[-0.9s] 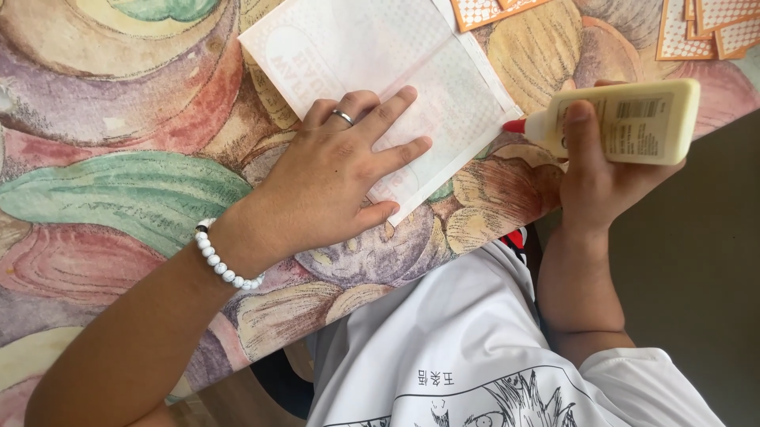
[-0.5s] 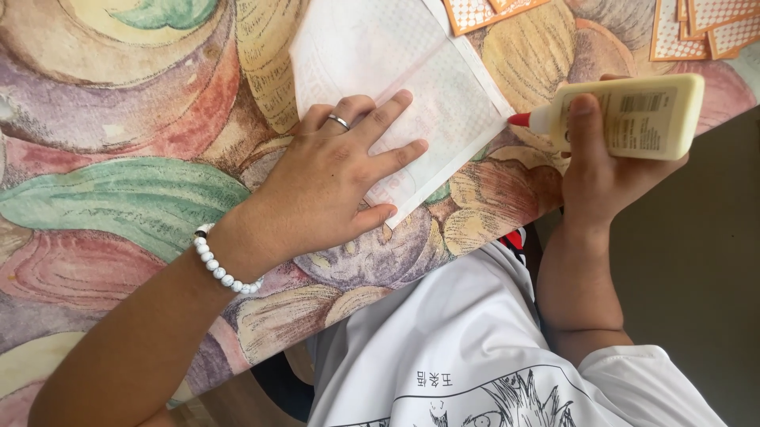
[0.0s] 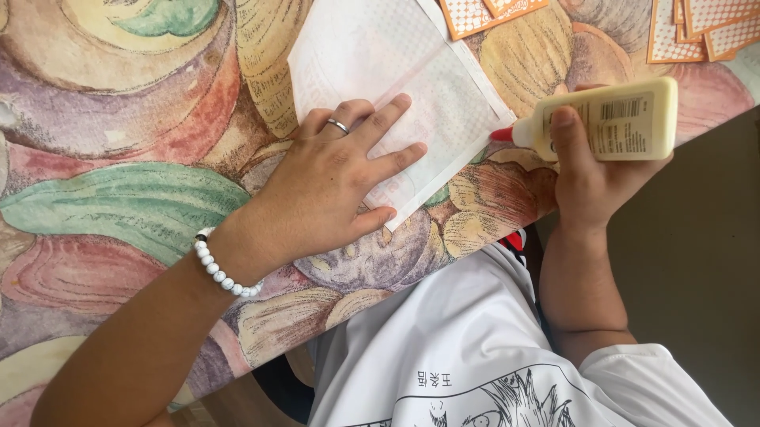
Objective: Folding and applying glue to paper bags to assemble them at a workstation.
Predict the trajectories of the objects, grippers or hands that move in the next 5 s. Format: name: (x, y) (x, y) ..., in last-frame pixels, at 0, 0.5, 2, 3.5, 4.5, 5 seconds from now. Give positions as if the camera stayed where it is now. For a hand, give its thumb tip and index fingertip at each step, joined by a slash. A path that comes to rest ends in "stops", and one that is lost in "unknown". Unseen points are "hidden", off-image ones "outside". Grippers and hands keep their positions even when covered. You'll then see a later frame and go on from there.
orange and white paper bag: (392, 95) (382, 104) (404, 196) (474, 220) (460, 165) (457, 185)
glue bottle with red tip: (594, 122) (611, 73) (643, 61) stops
left hand: (390, 214)/(419, 150) (379, 225)/(410, 168) (264, 195)/(305, 151) (394, 174)/(454, 106) (406, 186)/(408, 152) (362, 189)/(359, 171)
right hand: (572, 100)/(600, 95) (580, 73)/(616, 32) (490, 107)/(468, 125) (423, 176)/(400, 166) (499, 167)/(577, 16) (506, 161)/(560, 90)

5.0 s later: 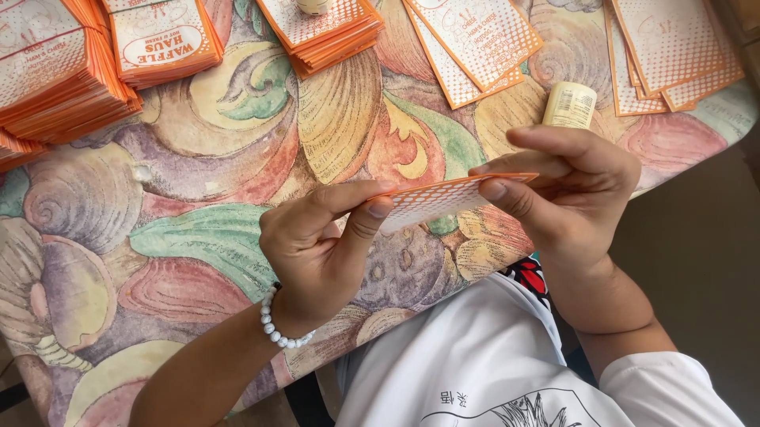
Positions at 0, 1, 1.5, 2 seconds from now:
orange and white paper bag: (445, 199) (409, 193) (400, 187) (444, 160)
left hand: (379, 201)/(377, 190) (357, 165)/(358, 160) (393, 183)/(389, 152) (373, 152)/(369, 136)
right hand: (482, 184)/(511, 134) (475, 177)/(468, 142) (451, 201)/(442, 126) (511, 154)/(548, 86)

